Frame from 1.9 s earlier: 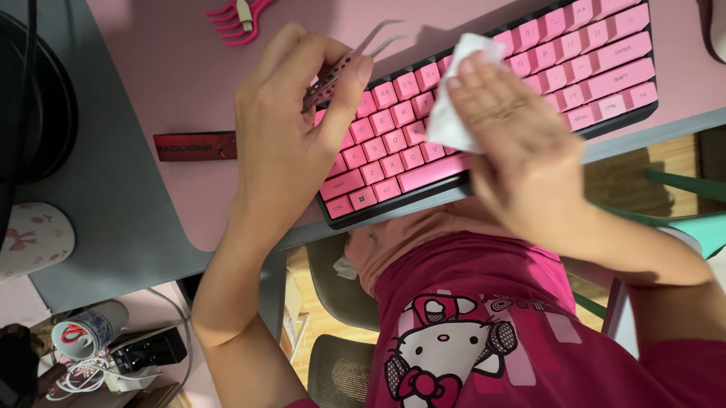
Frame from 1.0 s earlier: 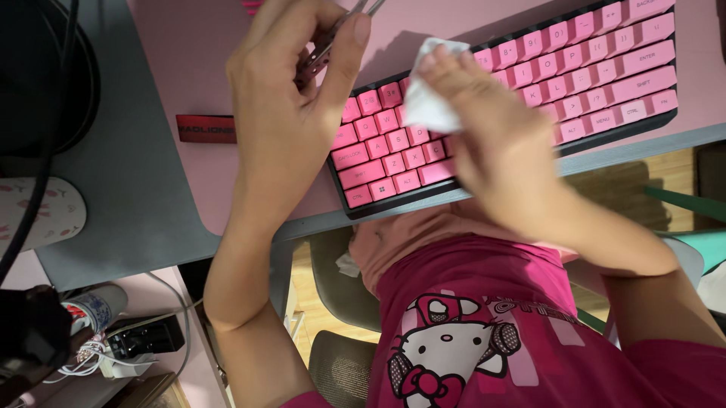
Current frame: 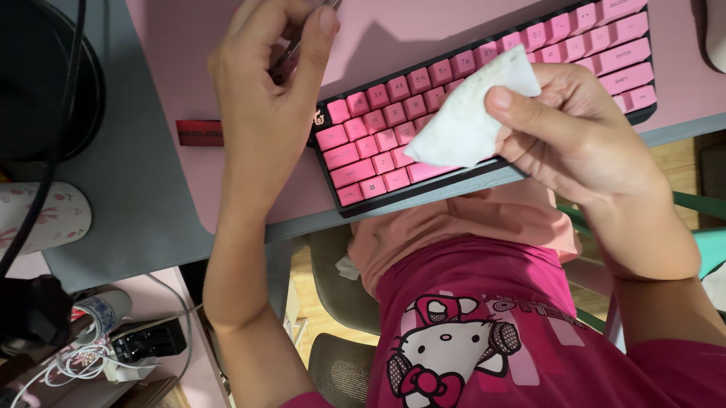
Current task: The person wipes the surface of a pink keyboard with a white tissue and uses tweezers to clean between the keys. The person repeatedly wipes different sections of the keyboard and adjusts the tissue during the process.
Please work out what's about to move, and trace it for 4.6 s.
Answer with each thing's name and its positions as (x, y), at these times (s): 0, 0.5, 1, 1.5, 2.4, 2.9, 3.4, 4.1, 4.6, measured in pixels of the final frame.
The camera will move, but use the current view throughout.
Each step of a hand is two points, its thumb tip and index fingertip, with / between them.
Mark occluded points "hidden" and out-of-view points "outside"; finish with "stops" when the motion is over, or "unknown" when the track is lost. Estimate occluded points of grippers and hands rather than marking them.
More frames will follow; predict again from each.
curved metal tweezers: (298, 43) (305, 37) (293, 42) (289, 44) (295, 43) (298, 39) (294, 44) (372, 145) (328, 198)
folded white tissue: (471, 113) (468, 96) (631, 57) (553, 148) (599, 139) (606, 126) (435, 126) (430, 166) (379, 208)
left hand: (325, 16)/(317, 24) (320, 28)/(306, 50) (313, 24)/(306, 50) (305, 25)/(303, 46) (310, 31)/(307, 44) (315, 25)/(309, 47) (308, 29)/(306, 49) (401, 159)/(392, 131) (367, 216)/(357, 192)
right hand: (503, 96)/(480, 106) (483, 139)/(454, 83) (651, 86)/(623, 35) (584, 166)/(547, 134) (621, 137)/(599, 122) (656, 110)/(615, 109) (453, 137)/(432, 102) (419, 167)/(429, 139) (416, 188)/(384, 194)

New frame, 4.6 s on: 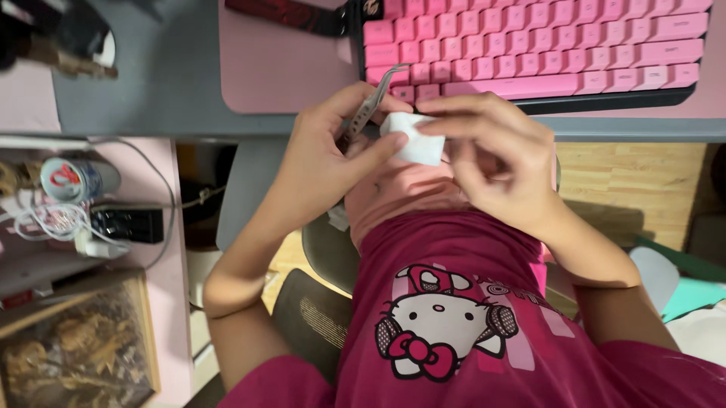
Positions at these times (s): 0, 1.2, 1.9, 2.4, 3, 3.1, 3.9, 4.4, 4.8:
curved metal tweezers: (368, 108) (293, 161) (260, 200) (228, 244) (229, 284) (230, 280) (228, 270) (291, 238) (383, 209)
folded white tissue: (415, 138) hidden (276, 220) (242, 283) (281, 261) (257, 270) hidden hidden hidden
crumpled white tissue: (338, 218) (326, 238) hidden hidden hidden hidden hidden hidden hidden
left hand: (400, 141)/(399, 114) (300, 177)/(291, 159) (275, 217)/(257, 211) (236, 290)/(225, 284) (273, 263)/(276, 257) (246, 269)/(247, 265) (247, 246)/(227, 252) (291, 301)/(274, 296) (394, 225)/(388, 194)
right hand: (458, 133)/(428, 124) (334, 237)/(328, 228) (272, 225)/(262, 198) (237, 229)/(245, 225) (230, 273)/(238, 268) (230, 272)/(237, 265) (230, 260)/(234, 258) (294, 232)/(294, 223) (393, 213)/(387, 202)

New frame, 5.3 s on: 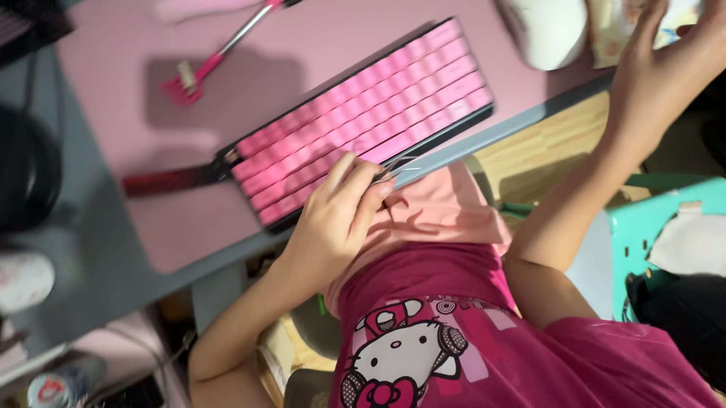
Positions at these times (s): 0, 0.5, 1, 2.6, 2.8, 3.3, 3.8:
curved metal tweezers: (383, 173) (494, 116) (525, 71) (608, 7) (623, 4) outside (541, 0)
thin white wipe sheet: hidden (668, 33) (582, 82) (646, 42) (654, 55) (590, 10) (594, 53)
left hand: (382, 190)/(385, 179) (528, 116)/(524, 100) (578, 77)/(562, 75) (662, 26)/(661, 22) (662, 15)/(639, 45) outside/(578, 3) (592, 20)/(585, 25)
right hand: (657, 17)/outside (699, 40)/(701, 59) (607, 88)/(606, 98) (642, 25)/outside (681, 36)/(687, 10) unknown

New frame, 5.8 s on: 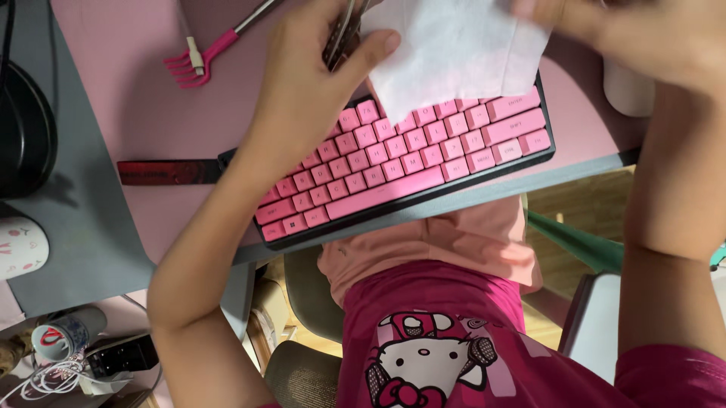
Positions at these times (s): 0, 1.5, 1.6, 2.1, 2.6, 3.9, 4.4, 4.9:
curved metal tweezers: (341, 32) (349, 38) (366, 48) (409, 19) (461, 56) hidden (487, 85) (492, 90)
thin white wipe sheet: (456, 48) (453, 83) (456, 83) (474, 30) (528, 88) (467, 69) (432, 51) (435, 57)
left hand: (393, 39)/(366, 18) (360, 68)/(345, 54) (359, 85)/(360, 51) (406, 38)/(395, 24) (492, 137)/(503, 57) (423, 72)/(424, 26) (442, 120)/(451, 104) (453, 119)/(459, 106)
right hand: (532, 37)/(568, 15) (527, 67)/(509, 9) (530, 54)/(520, 10) outside/(556, 6) (601, 84)/(616, 50) (588, 40)/(598, 10) (543, 72)/(525, 53) (568, 66)/(539, 54)

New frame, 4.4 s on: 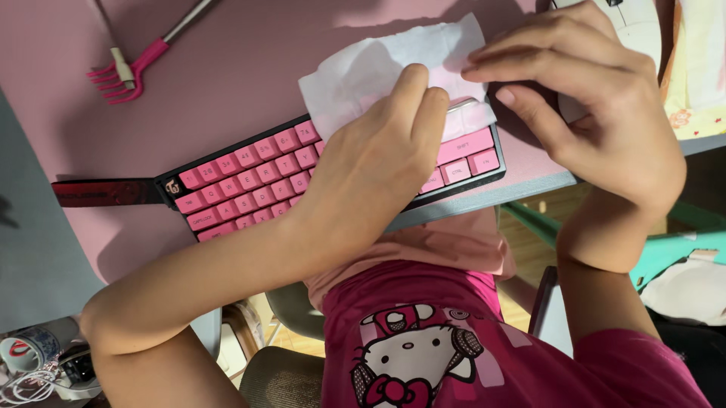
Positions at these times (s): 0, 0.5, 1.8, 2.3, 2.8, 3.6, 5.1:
curved metal tweezers: (451, 107) (456, 112) (438, 120) (409, 132) (403, 129) (397, 125) (411, 124)
thin white wipe sheet: (395, 77) (398, 82) (411, 92) (402, 95) (403, 93) (401, 97) (408, 86)
left hand: (410, 140)/(417, 125) (420, 139)/(425, 127) (400, 151)/(404, 133) (367, 159)/(379, 137) (384, 143)/(377, 136) (383, 139)/(373, 129) (376, 158)/(387, 131)
right hand: (504, 93)/(486, 77) (527, 88)/(500, 77) (525, 99)/(513, 80) (505, 106)/(497, 86) (452, 128)/(466, 121) (493, 105)/(516, 91) (453, 108)/(485, 24)

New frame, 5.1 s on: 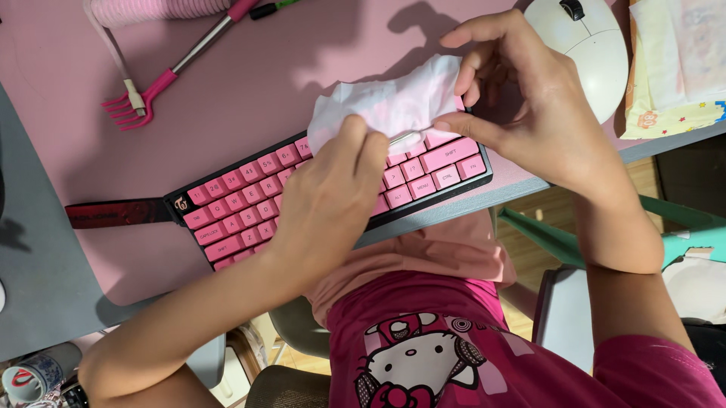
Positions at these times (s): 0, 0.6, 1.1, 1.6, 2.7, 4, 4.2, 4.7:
curved metal tweezers: (395, 139) (388, 146) (397, 141) (388, 141) (411, 133) (376, 154) stops
left hand: (364, 172)/(372, 147) (358, 175)/(370, 155) (364, 174)/(375, 145) (360, 172)/(371, 137) (382, 161)/(391, 137) (341, 181)/(352, 156) stops
right hand: (434, 123)/(456, 47) (444, 125)/(454, 54) (437, 125)/(446, 54) (437, 121)/(439, 60) (454, 108)/(456, 56) (428, 163)/(424, 146) (429, 153)/(424, 142) (430, 160)/(427, 149)

